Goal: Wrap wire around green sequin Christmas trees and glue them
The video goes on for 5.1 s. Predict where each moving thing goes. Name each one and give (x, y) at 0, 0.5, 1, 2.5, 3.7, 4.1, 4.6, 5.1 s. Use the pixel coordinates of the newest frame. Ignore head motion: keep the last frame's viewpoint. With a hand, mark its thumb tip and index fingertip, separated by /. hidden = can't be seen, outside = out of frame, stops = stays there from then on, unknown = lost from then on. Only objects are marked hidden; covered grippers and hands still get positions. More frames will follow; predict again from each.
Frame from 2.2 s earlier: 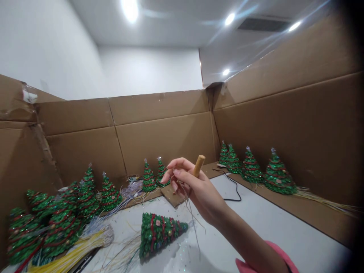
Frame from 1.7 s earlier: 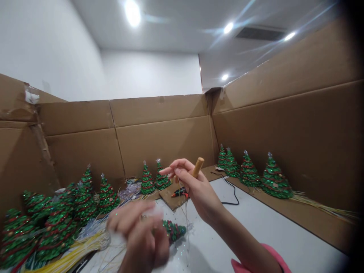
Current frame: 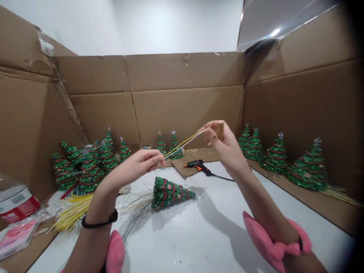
wooden-handled tool: (220, 131) (183, 155) (187, 154) (190, 161) (194, 156) (194, 157) (168, 181) (173, 180)
thin yellow and white wire strands: (182, 144) (176, 158) (173, 154) (171, 160) (171, 157) (171, 156) (156, 175) (156, 187)
left hand: (164, 156)/(164, 167) (177, 159)/(178, 169) (170, 147)/(166, 160) (168, 145)/(160, 165) (170, 147)/(167, 156) (168, 148)/(163, 164) (154, 173)/(151, 186) (149, 180)/(152, 192)
right hand: (206, 127)/(204, 125) (185, 157)/(175, 147) (183, 155)/(177, 159) (186, 162)/(181, 166) (175, 153)/(176, 163) (175, 155)/(174, 162) (165, 180)/(158, 180) (163, 183)/(167, 186)

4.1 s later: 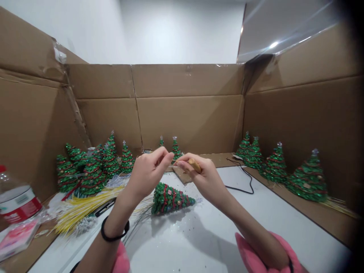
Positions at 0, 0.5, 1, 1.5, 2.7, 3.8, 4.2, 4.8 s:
wooden-handled tool: (195, 165) (169, 187) (173, 187) (173, 189) (171, 197) (170, 192) (165, 199) (175, 187)
thin yellow and white wire strands: (173, 164) (158, 180) (156, 193) (157, 194) (141, 222) (140, 227) (140, 228) hidden
left hand: (171, 156)/(165, 171) (156, 179)/(152, 192) (150, 185)/(152, 197) (155, 193)/(153, 201) (158, 198)/(159, 205) (161, 200)/(163, 202) (160, 198)/(159, 203) (157, 198)/(158, 204)
right hand: (178, 162)/(176, 169) (166, 186)/(159, 186) (164, 188)/(167, 192) (167, 192)/(171, 197) (167, 197)/(166, 198) (169, 195)/(166, 195) (168, 199)/(159, 192) (176, 185)/(176, 189)

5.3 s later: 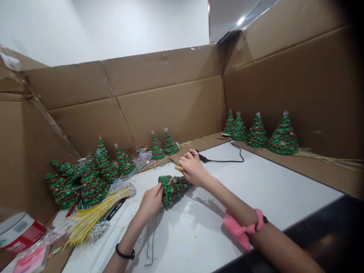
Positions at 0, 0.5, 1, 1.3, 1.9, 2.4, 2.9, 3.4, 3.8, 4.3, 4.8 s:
wooden-handled tool: (180, 168) (179, 172) (182, 169) (182, 175) (184, 174) (179, 177) (176, 178) (177, 180) (178, 187) (189, 170) (196, 160)
thin yellow and white wire strands: hidden hidden hidden hidden (153, 213) (154, 213) (153, 212) (153, 212) (153, 212) (155, 206) (152, 214)
right hand: (180, 167)/(181, 170) (175, 166)/(172, 164) (176, 166)/(183, 174) (174, 168)/(179, 172) (176, 168)/(180, 171) (172, 176)/(175, 177) (167, 177)/(173, 180) (169, 179)/(172, 183) (172, 181)/(171, 184) (181, 163)/(181, 165) (195, 159)/(200, 159)

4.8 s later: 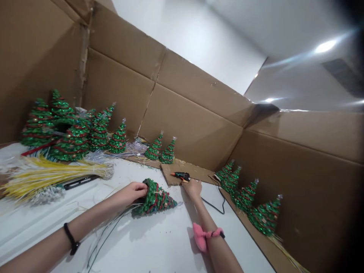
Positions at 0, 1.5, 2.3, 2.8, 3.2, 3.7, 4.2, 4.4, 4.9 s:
wooden-handled tool: (184, 182) (182, 192) (184, 193) (183, 192) (184, 193) (192, 188) (199, 189) (195, 187) (178, 193)
black and orange glue gun: (183, 177) (171, 178) (172, 180) (171, 180) (172, 180) (184, 175) (192, 181) (190, 178) (189, 183)
right hand: (184, 181)/(188, 184) (175, 185)/(175, 177) (177, 185)/(175, 179) (177, 184)/(175, 179) (177, 185)/(175, 179) (186, 181)/(187, 176) (194, 183)/(199, 185) (191, 182)/(195, 181) (175, 181)/(172, 177)

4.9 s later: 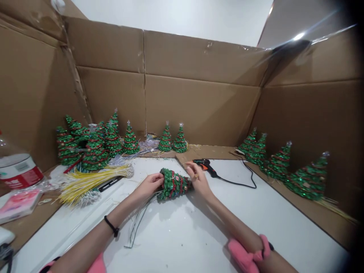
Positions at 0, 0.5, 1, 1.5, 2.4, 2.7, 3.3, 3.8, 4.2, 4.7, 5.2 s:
wooden-handled tool: (195, 177) (184, 175) (181, 179) (180, 180) (182, 177) (180, 179) (181, 178) (191, 178) (202, 178) (201, 181) (201, 182)
left hand: (170, 178)/(166, 182) (168, 178)/(164, 181) (169, 178)/(166, 182) (169, 179)/(166, 185) (170, 178)/(165, 184) (170, 178)/(165, 184) (169, 178)/(164, 183) (167, 174)/(160, 184) (167, 176)/(159, 183) (169, 177)/(166, 184) (168, 176)/(160, 184)
right hand: (189, 167)/(186, 163) (175, 170)/(172, 165) (172, 173)/(168, 170) (170, 174)/(167, 171) (171, 171)/(169, 170) (169, 174)/(168, 171) (169, 175)/(168, 171) (184, 163)/(179, 163) (189, 163)/(187, 178) (183, 168)/(181, 173) (184, 168)/(181, 175)

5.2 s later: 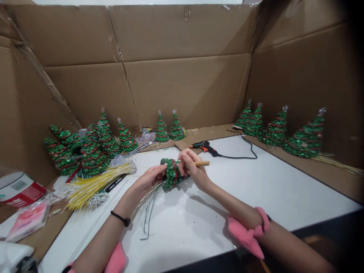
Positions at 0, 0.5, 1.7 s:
wooden-handled tool: (201, 163) (192, 151) (189, 153)

